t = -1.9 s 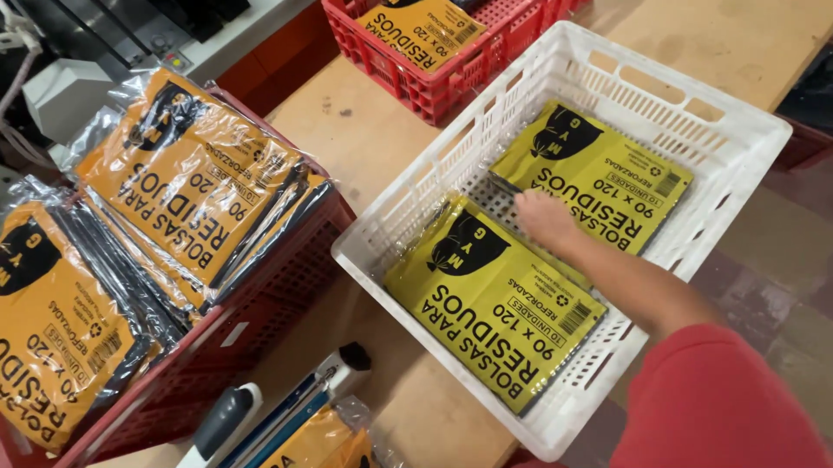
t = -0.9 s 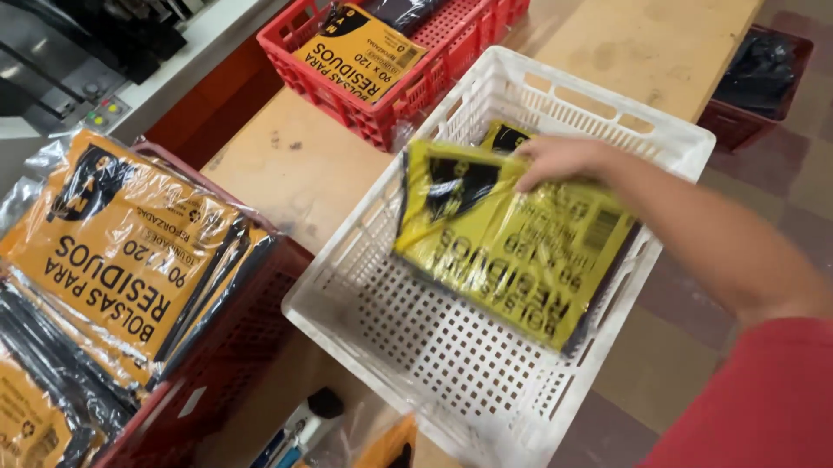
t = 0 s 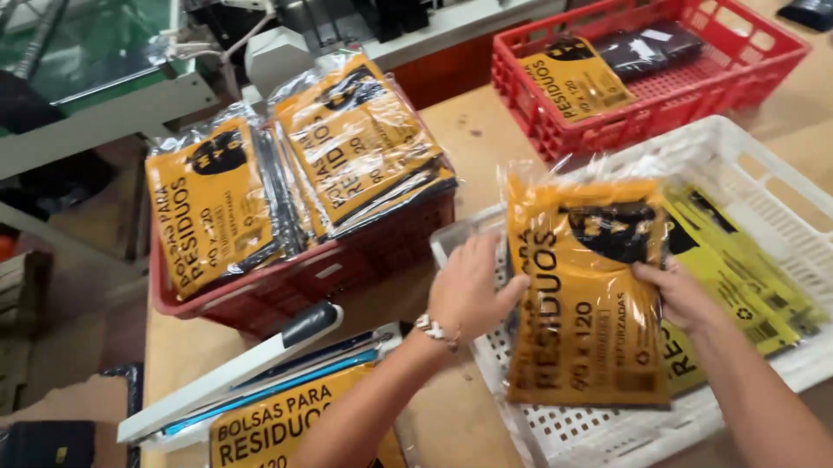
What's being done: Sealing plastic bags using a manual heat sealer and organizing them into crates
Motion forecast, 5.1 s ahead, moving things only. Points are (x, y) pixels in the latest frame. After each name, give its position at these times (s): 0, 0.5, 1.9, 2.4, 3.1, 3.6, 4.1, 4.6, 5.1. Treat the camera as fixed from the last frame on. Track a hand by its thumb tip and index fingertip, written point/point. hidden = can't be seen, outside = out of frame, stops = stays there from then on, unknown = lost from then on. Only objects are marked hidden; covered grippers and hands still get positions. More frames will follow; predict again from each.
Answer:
orange trash bag pack: (588, 292) (551, 340) (557, 328) stops
orange trash bag pack: (211, 202) (211, 202) (298, 103) outside outside outside outside outside outside
white manual heat sealer: (254, 380) (254, 380) (254, 380) (254, 380) (254, 380) (254, 380) (254, 380) (254, 380) (196, 402)
left hand: (525, 274)/(504, 239) (325, 187)/(304, 199) (258, 52)/(243, 57) outside (197, 431)/(202, 439) (171, 427)/(172, 433) (209, 418)/(201, 426) (202, 417)/(203, 408) (206, 412)/(196, 428)
right hand: (632, 270)/(633, 259) (578, 287)/(570, 280) (511, 156)/(534, 112) (291, 449)/(301, 399) (301, 401)/(302, 400) (311, 382)/(310, 380) (326, 366)/(329, 365) (312, 357)/(313, 357) (229, 356)/(266, 347)

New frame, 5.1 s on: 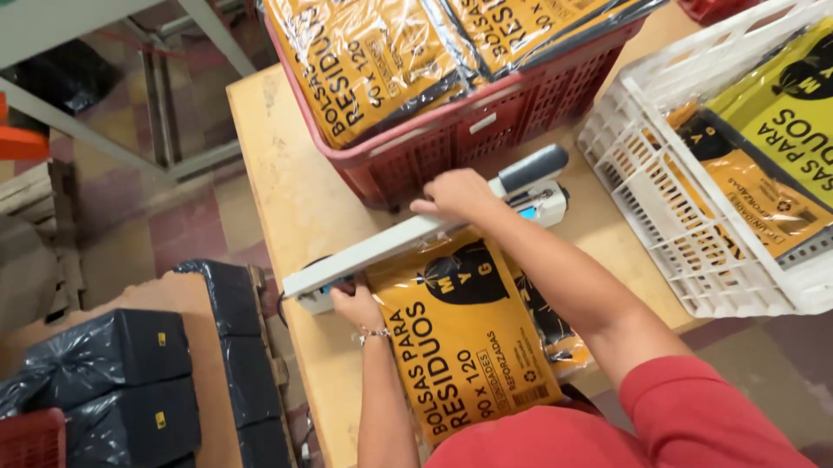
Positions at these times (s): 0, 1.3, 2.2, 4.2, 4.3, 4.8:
orange trash bag pack: (462, 335) (458, 344) (455, 338) (720, 185) (722, 182) (743, 174)
orange trash bag pack: (358, 62) (358, 62) (358, 62) (360, 48) (369, 43) outside
white manual heat sealer: (423, 234) (426, 245) (423, 237) (441, 219) stops
left hand: (358, 275)/(351, 290) (406, 302)/(394, 307) (407, 304)/(394, 310) (336, 26)/(309, 49) (344, 19)/(299, 40) outside
right hand: (411, 205)/(436, 201) (418, 222)/(441, 208) (423, 217)/(434, 209) (786, 87)/(790, 61) (799, 84)/(799, 64) (654, 15)/outside

